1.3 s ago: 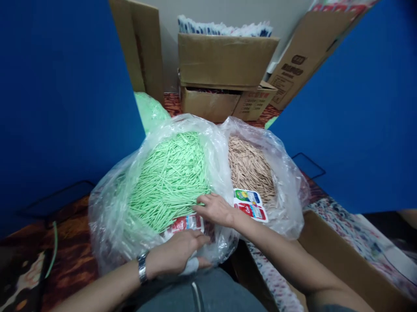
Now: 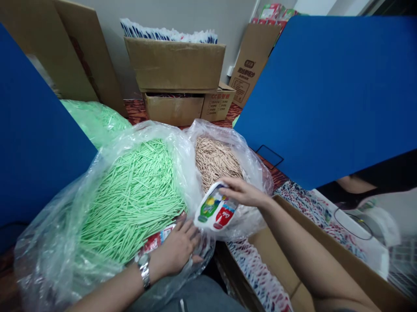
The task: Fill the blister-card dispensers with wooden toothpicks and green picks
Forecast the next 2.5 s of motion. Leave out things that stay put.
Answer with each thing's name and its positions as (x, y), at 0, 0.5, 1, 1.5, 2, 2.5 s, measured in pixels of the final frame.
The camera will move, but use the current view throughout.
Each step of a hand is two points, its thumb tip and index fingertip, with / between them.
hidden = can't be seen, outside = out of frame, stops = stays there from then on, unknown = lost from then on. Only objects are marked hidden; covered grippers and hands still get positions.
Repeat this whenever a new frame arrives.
stack of soda-print packets: (216, 211) (195, 216) (195, 213) (193, 209) (195, 210) hidden
left hand: (205, 263)/(205, 240) (205, 266)/(202, 235) (207, 259)/(201, 233) (208, 250)/(205, 225) (200, 239)/(201, 219) (190, 213)/(189, 200)
right hand: (221, 191)/(216, 191) (197, 197)/(193, 188) (201, 206)/(201, 193) (199, 205)/(201, 204) (205, 195)/(203, 196) (193, 196)/(191, 204)

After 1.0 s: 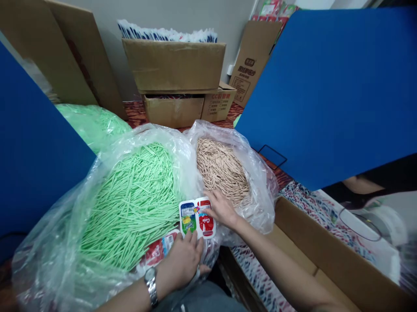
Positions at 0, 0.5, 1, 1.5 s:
left hand: (211, 267)/(204, 239) (212, 257)/(207, 231) (203, 246)/(203, 224) (192, 221)/(191, 205)
right hand: (203, 210)/(203, 197) (201, 210)/(203, 208) (207, 199)/(205, 200) (195, 203)/(193, 210)

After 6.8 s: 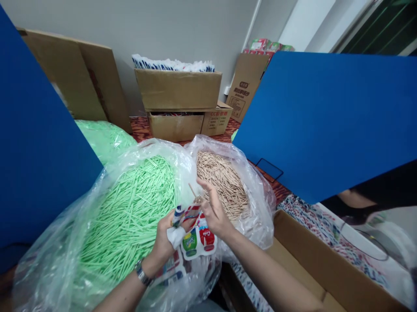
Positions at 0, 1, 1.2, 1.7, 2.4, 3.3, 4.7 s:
soda-print packet: (187, 215) (161, 213) (152, 211) (133, 206) (131, 207) (120, 208) (131, 218)
bunch of green picks: hidden hidden hidden hidden (173, 217) (162, 196) (137, 197)
left hand: (193, 220)/(191, 218) (157, 212)/(151, 218) (151, 214)/(145, 222) (137, 219)/(125, 227) (136, 218)/(122, 231) (128, 221)/(122, 227) (139, 222)/(133, 230)
right hand: (201, 201)/(199, 183) (172, 201)/(168, 191) (154, 210)/(160, 200) (161, 209)/(156, 203) (171, 221)/(171, 220) (158, 194)/(157, 195) (132, 199)/(128, 201)

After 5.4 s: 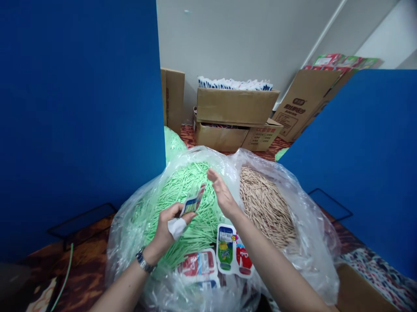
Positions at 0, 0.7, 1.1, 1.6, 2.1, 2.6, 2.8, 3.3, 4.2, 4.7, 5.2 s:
soda-print packet: (196, 204) (198, 200) (198, 203) (193, 166) (186, 167) stops
soda-print packet: hidden hidden hidden hidden (237, 246) (243, 243) (233, 244) (227, 237) (221, 244) (224, 243) (224, 247)
right hand: (211, 186)/(206, 173) (208, 194)/(209, 194) (211, 196)/(212, 196) (239, 227)/(237, 216) (241, 225)/(243, 228) (249, 223)/(250, 229) (240, 231)/(238, 237) (242, 235)/(234, 232) (249, 202)/(248, 203) (228, 203)/(225, 196) (254, 201)/(250, 199)

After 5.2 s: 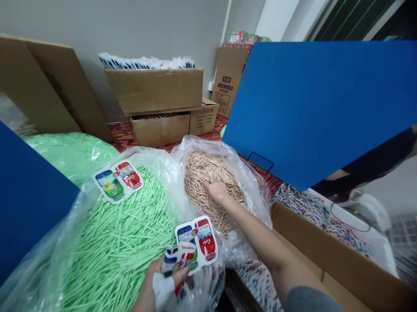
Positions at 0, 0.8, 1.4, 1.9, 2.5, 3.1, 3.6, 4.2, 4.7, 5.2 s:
soda-print packet: (179, 260) (178, 264) (179, 266) (180, 266) (184, 266) (177, 247) (192, 190) (183, 187) (181, 222) (171, 224)
bunch of tan toothpicks: hidden hidden hidden hidden (202, 190) (218, 194) (215, 213) (215, 199) (209, 177) (177, 214)
left hand: (189, 266)/(189, 259) (186, 273)/(188, 269) (187, 274)/(190, 273) (187, 275)/(190, 273) (192, 279)/(193, 271) (187, 253)/(190, 246) (199, 184)/(197, 180) (194, 185)/(190, 183) (189, 228)/(185, 229) (177, 228)/(170, 239)
right hand: (205, 189)/(203, 187) (204, 192)/(203, 192) (203, 198)/(202, 195) unknown

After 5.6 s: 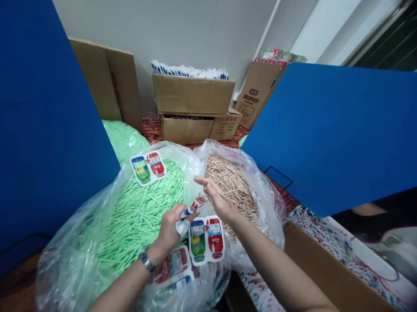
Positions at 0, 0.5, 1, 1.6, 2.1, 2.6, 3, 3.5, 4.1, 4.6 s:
soda-print packet: (194, 206) (198, 209) (205, 210) (212, 206) (201, 193) (169, 196) (170, 212) (167, 217) (156, 214) (147, 203)
single tan toothpick: hidden hidden hidden hidden hidden (186, 204) (196, 188) hidden hidden hidden
left hand: (194, 213)/(189, 220) (202, 216)/(195, 222) (208, 213)/(201, 221) (216, 210)/(209, 217) (207, 202)/(206, 198) (179, 205)/(175, 194) (176, 221)/(174, 216) (169, 221)/(167, 215) (155, 219)/(153, 227) (148, 219)/(136, 228)
right hand: (207, 185)/(194, 181) (202, 193)/(189, 184) (210, 196)/(198, 188) (220, 194)/(208, 183) (228, 180)/(220, 173) (186, 214)/(184, 208) (204, 184)/(206, 174) (180, 204)/(177, 187) (150, 213)/(165, 211) (183, 226)/(186, 221)

